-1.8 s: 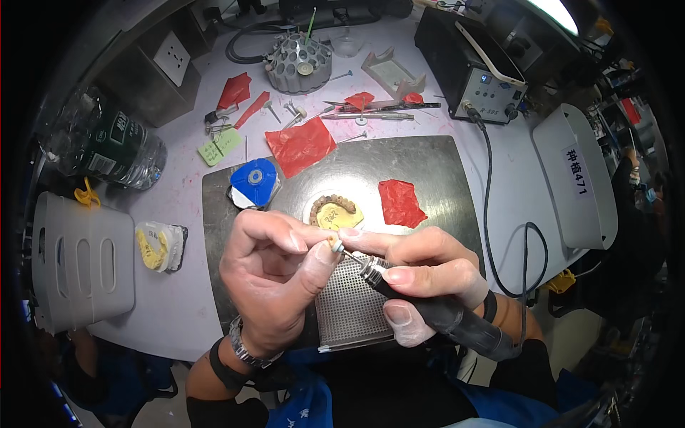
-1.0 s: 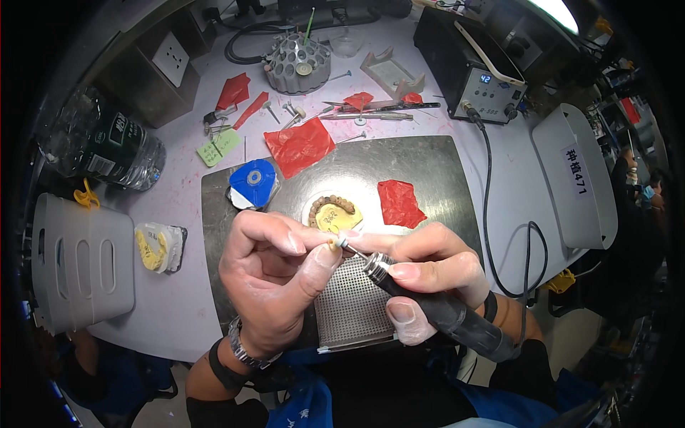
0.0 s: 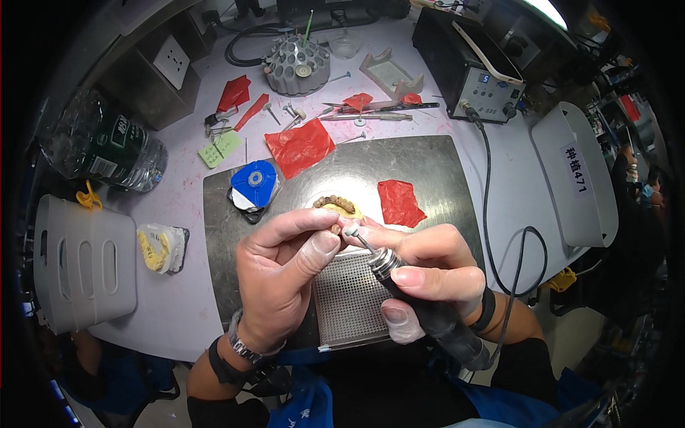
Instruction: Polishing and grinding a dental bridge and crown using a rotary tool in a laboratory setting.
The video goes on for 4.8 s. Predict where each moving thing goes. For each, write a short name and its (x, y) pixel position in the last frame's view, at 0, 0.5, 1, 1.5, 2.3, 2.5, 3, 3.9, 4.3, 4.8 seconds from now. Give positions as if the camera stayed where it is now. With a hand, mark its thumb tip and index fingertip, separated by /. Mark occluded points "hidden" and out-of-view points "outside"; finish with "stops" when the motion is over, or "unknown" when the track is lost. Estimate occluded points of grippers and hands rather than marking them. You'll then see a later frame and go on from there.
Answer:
black rotary handpiece: (430, 310) (429, 305) (433, 306) (435, 306) (436, 306) (436, 302) (442, 305) (444, 304) (444, 301) (429, 313)
small ivory dental crown: (336, 229) (334, 235) (330, 235) (330, 235) (332, 234) (333, 235) (332, 238) (336, 244) (336, 239) (340, 235)
left hand: (325, 241)/(331, 215) (323, 245)/(311, 225) (323, 249)/(309, 231) (323, 249)/(309, 231) (324, 248)/(310, 230) (325, 249)/(309, 229) (329, 251)/(309, 239) (329, 253)/(301, 241) (328, 245)/(313, 221) (332, 248)/(320, 224)
right hand: (369, 299)/(398, 276) (366, 296)/(385, 274) (378, 296)/(390, 270) (378, 295)/(394, 270) (377, 298)/(392, 269) (375, 292)/(390, 262) (378, 296)/(394, 269) (388, 297)/(402, 266) (386, 296)/(405, 261) (369, 298)/(388, 274)

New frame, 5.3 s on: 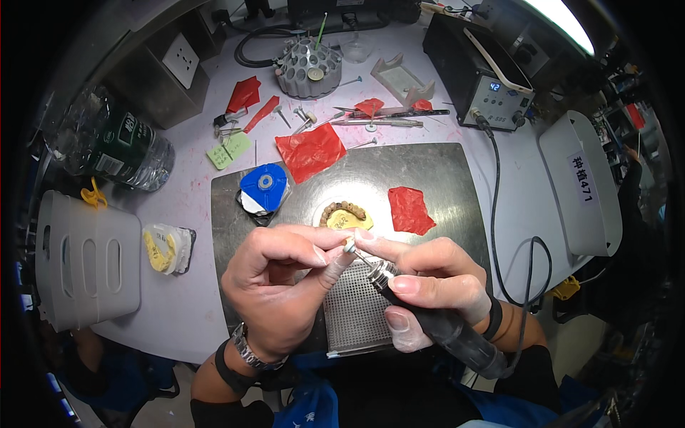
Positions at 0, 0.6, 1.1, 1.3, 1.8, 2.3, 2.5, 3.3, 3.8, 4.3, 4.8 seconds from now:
black rotary handpiece: (437, 321) (440, 323) (440, 319) (440, 321) (440, 320) (447, 317) (441, 325) (434, 321) (442, 327) (441, 316) (442, 243)
left hand: (343, 258)/(315, 251) (343, 264)/(318, 256) (342, 261)/(318, 255) (342, 261)/(318, 255) (344, 263)/(316, 257) (341, 258)/(311, 245) (339, 256)/(329, 236) (328, 255)/(322, 233) (338, 251)/(339, 219) (347, 253)/(328, 228) (339, 252)/(313, 233)
right hand: (384, 305)/(399, 282) (385, 306)/(401, 285) (384, 307)/(400, 281) (386, 307)/(400, 284) (380, 305)/(405, 283) (380, 307)/(405, 285) (382, 312)/(409, 292) (371, 306)/(393, 287) (378, 317)/(408, 299) (378, 303)/(411, 279) (440, 245)/(421, 227)

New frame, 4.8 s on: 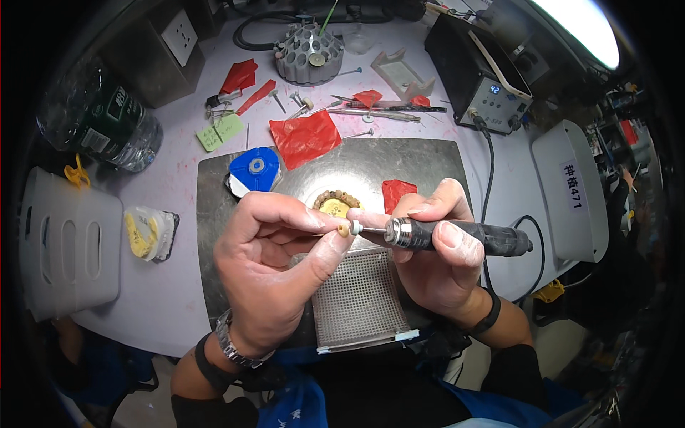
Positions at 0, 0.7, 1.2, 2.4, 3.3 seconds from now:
black rotary handpiece: (444, 236) (442, 229) (451, 209) (470, 192) (433, 285)
left hand: (336, 241)/(310, 218) (338, 243)/(311, 224) (327, 228)/(325, 217) (321, 207)/(316, 185) (318, 211)/(299, 173)
right hand: (443, 237)/(423, 218) (445, 220)/(422, 210) (457, 193)/(431, 192) (440, 162)/(411, 160) (373, 246)/(396, 217)

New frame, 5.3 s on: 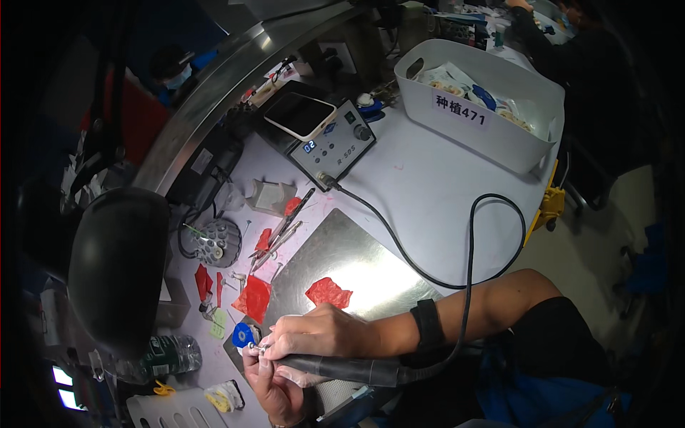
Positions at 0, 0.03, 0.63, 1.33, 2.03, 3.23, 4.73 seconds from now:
black rotary handpiece: (332, 367) (332, 367) (344, 356) (330, 365) (327, 368) (325, 370) (323, 375)
short ivory dental bridge: hidden hidden (271, 346) (272, 349) (272, 353) (273, 358) (275, 360)
left hand: (264, 365)/(252, 346) (264, 365)/(253, 346) (270, 354)/(259, 346) (271, 358)/(266, 352) (271, 361)/(268, 357) (271, 365)/(268, 361) (274, 368)/(267, 364)
right hand: (283, 363)/(277, 350) (283, 363)/(277, 350) (295, 358)/(280, 343) (303, 365)/(287, 353) (303, 370)/(290, 355) (308, 373)/(290, 362) (308, 373)/(290, 363)

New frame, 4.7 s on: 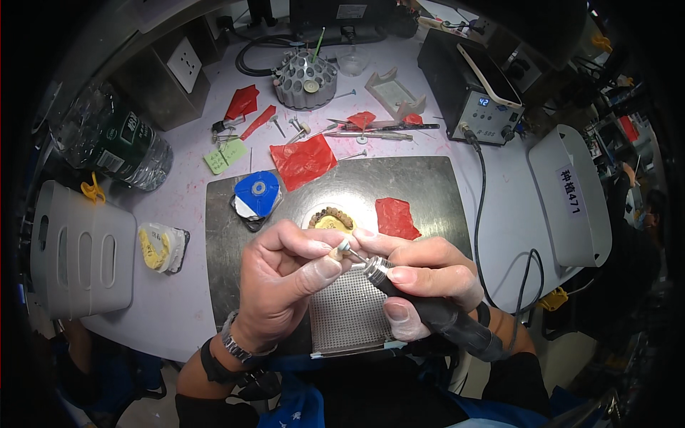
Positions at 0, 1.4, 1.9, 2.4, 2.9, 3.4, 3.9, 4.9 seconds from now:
right hand: (379, 297)/(401, 275) (386, 299)/(404, 274) (388, 300)/(403, 272) (383, 299)/(403, 274) (375, 305)/(394, 280) (386, 310)/(406, 275) (380, 310)/(392, 280) (385, 312)/(400, 281)

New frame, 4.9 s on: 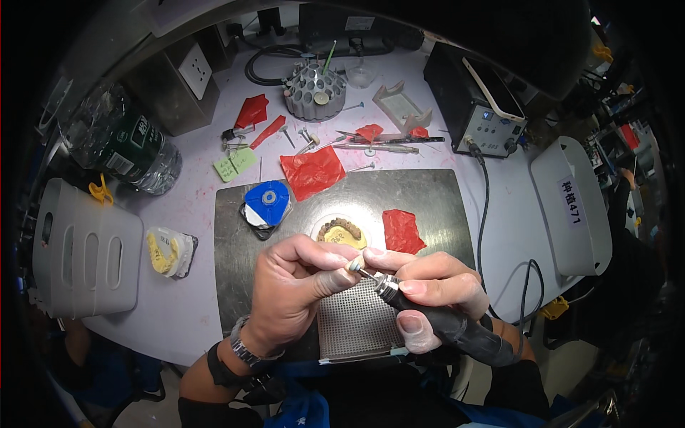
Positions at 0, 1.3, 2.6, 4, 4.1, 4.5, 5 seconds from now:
left hand: (344, 277)/(334, 266) (342, 280)/(329, 268) (339, 270)/(343, 255) (338, 263)/(346, 247) stops
right hand: (394, 319)/(409, 289) (402, 315)/(413, 288) (411, 322)/(430, 283) (385, 312)/(404, 287) stops

